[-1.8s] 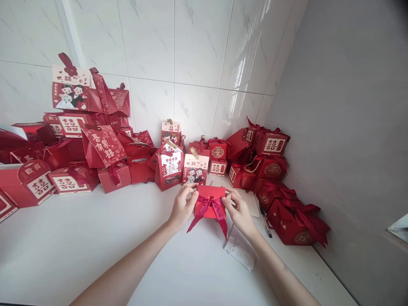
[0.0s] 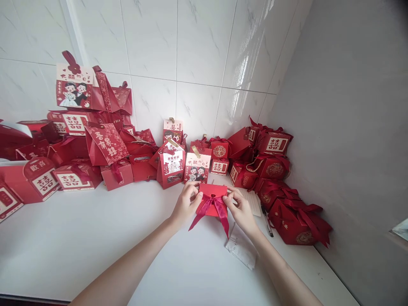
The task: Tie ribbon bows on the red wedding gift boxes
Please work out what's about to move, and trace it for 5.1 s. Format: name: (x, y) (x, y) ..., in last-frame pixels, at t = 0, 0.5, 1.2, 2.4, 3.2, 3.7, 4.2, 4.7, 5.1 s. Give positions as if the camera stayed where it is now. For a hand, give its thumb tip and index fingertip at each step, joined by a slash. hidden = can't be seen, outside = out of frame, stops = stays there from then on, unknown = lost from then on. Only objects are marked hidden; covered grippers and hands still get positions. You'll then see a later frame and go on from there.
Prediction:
red gift box with gold cord handles: (212, 201) (212, 202) (223, 189) (223, 190) (221, 206) (227, 188) (218, 194) (226, 188) (220, 194)
left hand: (200, 193)/(197, 199) (200, 192)/(196, 199) (190, 185)/(191, 182) (199, 190)/(203, 185) (196, 200)/(203, 179) (195, 189)/(199, 179) (193, 186)/(198, 178) stops
right hand: (224, 195)/(228, 205) (224, 197)/(227, 203) (220, 208)/(237, 183) (227, 196)/(239, 183) (219, 219)/(243, 194) (222, 203)/(241, 184) (218, 205)/(233, 187) (233, 189)/(223, 193) (234, 188)/(222, 192)

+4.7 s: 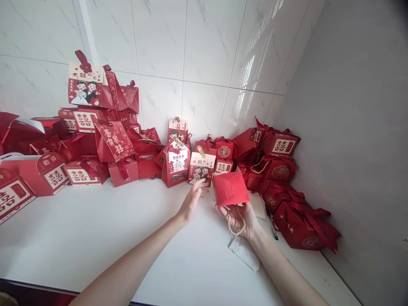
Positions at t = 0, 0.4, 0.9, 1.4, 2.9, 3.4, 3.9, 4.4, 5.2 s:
red gift box with gold cord handles: (231, 189) (225, 194) (222, 196) (220, 198) (229, 203) (228, 196) (234, 195) (228, 195) (221, 203)
left hand: (199, 186)/(205, 179) (199, 185)/(204, 178) (197, 185)/(197, 174) (205, 188)/(204, 190) (226, 236)/(227, 235) (201, 193)/(204, 184) (211, 202)/(213, 181) (204, 199)/(207, 183) (189, 193)/(199, 179)
right hand: (238, 190)/(228, 193) (239, 188)/(227, 192) (226, 205)/(237, 187) (222, 211)/(235, 189) (226, 225)/(255, 213) (239, 190)/(227, 195) (239, 193)/(226, 196) (244, 190)/(232, 193) (222, 217)/(245, 199)

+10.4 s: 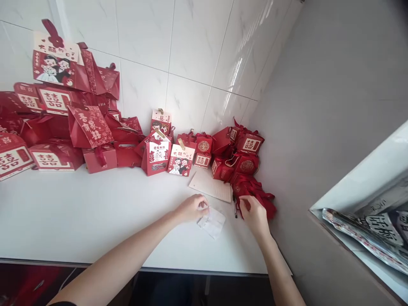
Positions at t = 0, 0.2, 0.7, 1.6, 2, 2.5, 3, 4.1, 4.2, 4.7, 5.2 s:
folded white paper: (212, 222) (213, 221) (201, 221) (204, 229) (203, 229) (203, 231) (203, 231) (203, 231) (203, 231) (203, 231) (198, 216)
black and clear pen: (235, 208) (235, 208) (232, 196) (230, 194) (212, 206) (211, 203) (217, 207) (217, 208) (217, 208) (220, 211) (201, 202)
left hand: (209, 212)/(206, 209) (211, 233)/(212, 214) (189, 223)/(208, 205) (202, 229)/(209, 220) (201, 234)/(206, 220) (201, 232)/(210, 218) (202, 232)/(210, 214) unknown
right hand: (243, 202)/(240, 200) (235, 195)/(231, 197) (235, 204)/(235, 196) (233, 196)/(235, 198) (223, 193)/(219, 208) (211, 198)/(209, 207) (208, 209)/(214, 216) (207, 210)/(213, 215) (207, 211)/(213, 215) (213, 203)/(212, 201) (199, 216)/(198, 217)

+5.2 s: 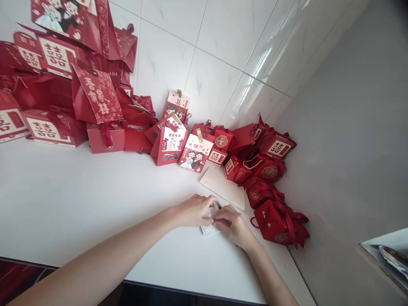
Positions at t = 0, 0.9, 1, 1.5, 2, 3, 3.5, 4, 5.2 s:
red gift box with red cord handles: (277, 224) (276, 223) (274, 221) (262, 199) (187, 190) (193, 206) (196, 201) (198, 203) (197, 195)
folded white paper: (210, 221) (245, 213) stops
black and clear pen: (219, 207) (233, 221) (233, 221) (233, 221) (233, 221) hidden hidden hidden hidden
left hand: (212, 222)/(217, 209) (202, 205)/(209, 210) (202, 205)/(208, 211) (201, 200)/(208, 202) (172, 162)/(178, 163) (194, 176)/(199, 169) (192, 171)/(194, 172) (198, 186)/(201, 172) (197, 181)/(200, 170)
right hand: (214, 222)/(212, 223) (275, 217)/(285, 218) (274, 222)/(288, 223) (256, 206)/(286, 197) (191, 199)/(203, 174) (222, 182)/(215, 184) (211, 191)/(209, 180) (211, 187)/(212, 190) (207, 204)/(209, 215)

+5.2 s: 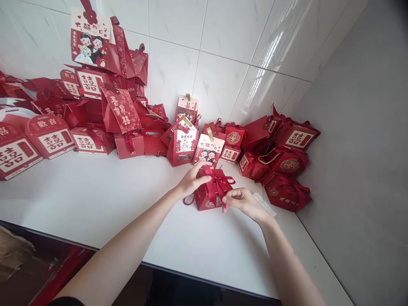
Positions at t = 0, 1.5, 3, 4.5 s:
red gift box with red cord handles: (211, 190) (219, 215) (209, 207) (239, 217)
left hand: (210, 178)/(213, 167) (215, 196)/(222, 197) (218, 183)/(215, 185) (244, 230)/(257, 235)
right hand: (221, 199)/(224, 210) (248, 188)/(246, 196) (239, 181)/(239, 179) (284, 181)/(263, 178)

